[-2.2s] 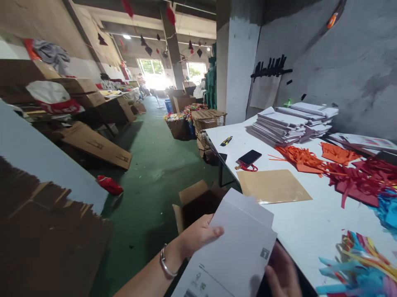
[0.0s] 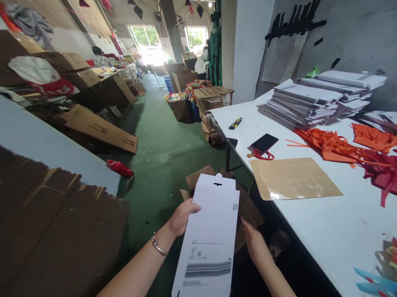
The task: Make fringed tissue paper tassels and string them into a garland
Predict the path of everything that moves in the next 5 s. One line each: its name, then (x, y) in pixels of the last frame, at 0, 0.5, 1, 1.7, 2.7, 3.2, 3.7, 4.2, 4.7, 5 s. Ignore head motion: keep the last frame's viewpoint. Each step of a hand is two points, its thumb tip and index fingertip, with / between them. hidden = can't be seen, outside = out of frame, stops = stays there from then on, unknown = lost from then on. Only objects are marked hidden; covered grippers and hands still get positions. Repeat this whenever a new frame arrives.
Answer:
white printed bunting package: (208, 237) (241, 243) (246, 262) (233, 253) outside outside outside outside outside outside
left hand: (203, 208)/(210, 202) (229, 221)/(226, 199) (245, 238)/(252, 225) (227, 233)/(237, 222) outside/(320, 283) outside outside outside outside outside

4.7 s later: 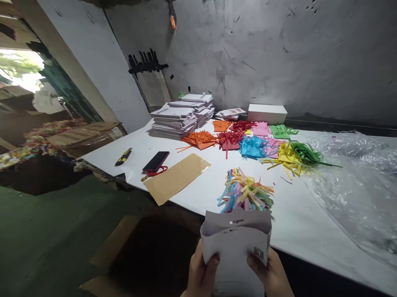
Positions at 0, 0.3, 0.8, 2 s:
white printed bunting package: (236, 256) (246, 251) (245, 251) (240, 251)
left hand: (215, 255)/(217, 240) (220, 254)/(222, 241) (218, 244)/(225, 234) (211, 231)/(204, 229)
right hand: (247, 255)/(241, 251) (253, 257)/(249, 260) (257, 263)/(254, 253) (270, 251)/(271, 252)

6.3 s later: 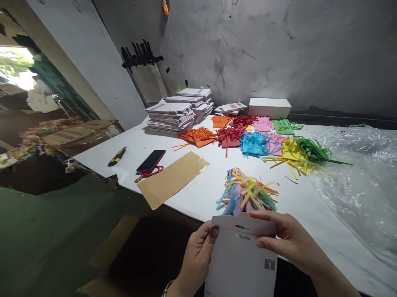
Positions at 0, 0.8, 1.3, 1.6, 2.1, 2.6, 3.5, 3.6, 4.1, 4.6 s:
white printed bunting package: (241, 260) (242, 272) (245, 275) (246, 276) (246, 279) (248, 281) (251, 282) (252, 280) (255, 282) (259, 278)
left hand: (216, 228)/(227, 227) (224, 245)/(229, 247) (232, 235)/(236, 219) (237, 232)/(238, 222) (241, 235)/(242, 225) (241, 233)/(242, 225) (243, 229)/(245, 221) (236, 226)/(243, 231) (235, 230)/(241, 244) (237, 233)/(238, 252)
right hand: (257, 240)/(248, 211) (273, 256)/(254, 246) (253, 244)/(236, 224) (254, 239)/(241, 227) (255, 239)/(251, 233) (256, 242)/(258, 235) (252, 244)/(269, 248) (256, 247)/(271, 253) (279, 250)/(297, 267) (282, 245)/(285, 267)

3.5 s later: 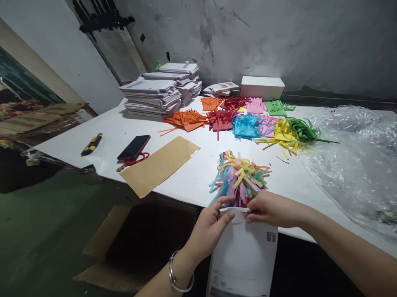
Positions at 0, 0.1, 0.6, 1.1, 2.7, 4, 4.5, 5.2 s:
white printed bunting package: (244, 256) (245, 255) (248, 257) (251, 252) (122, 236) (124, 236) (133, 235) (167, 230)
left hand: (236, 210)/(237, 202) (229, 207)/(235, 211) (227, 211)/(234, 223) (230, 215)/(231, 231) (139, 194)/(147, 208) (141, 190)/(148, 211) (139, 191)/(154, 208) (157, 202)/(167, 210)
right hand: (245, 223)/(261, 224) (249, 225)/(263, 228) (271, 225)/(287, 238) (274, 221)/(275, 239) (155, 199)/(156, 199) (144, 191)/(144, 201) (157, 197)/(158, 200) (216, 189)/(219, 180)

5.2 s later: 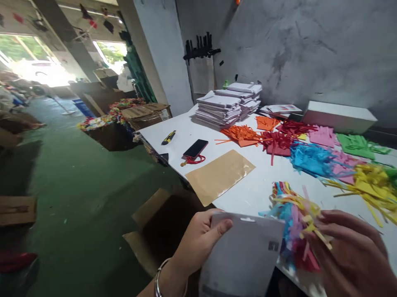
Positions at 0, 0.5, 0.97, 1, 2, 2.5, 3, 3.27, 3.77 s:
white printed bunting package: (239, 256) (284, 294) outside outside outside (203, 247) (230, 197) (224, 191) (229, 186)
multicolored bunting bundle: (298, 223) (298, 223) (298, 223) (298, 223) (298, 223) (298, 223) (298, 223) (292, 227) (279, 234)
left hand: (234, 219)/(233, 228) (279, 243)/(272, 249) (284, 249)/(281, 251) (283, 248)/(280, 252) (286, 251)/(280, 256) (160, 179)/(182, 193) (202, 187)/(201, 170) (238, 220)/(252, 203) (242, 210)/(250, 190)
right hand: (305, 237)/(313, 228) (302, 270)/(301, 275) (303, 263)/(303, 247) (303, 261)/(307, 241) (298, 265)/(296, 242) outside/(284, 295) (260, 225)/(253, 224) (278, 211)/(283, 191) (291, 249)/(277, 231)

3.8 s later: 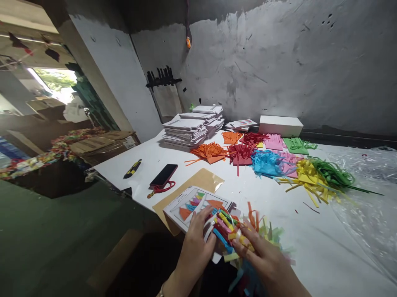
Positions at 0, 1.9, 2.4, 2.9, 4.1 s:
white printed bunting package: (194, 210) outside outside (283, 272) (241, 277)
left hand: (208, 231)/(213, 209) outside outside outside/(250, 279) unknown

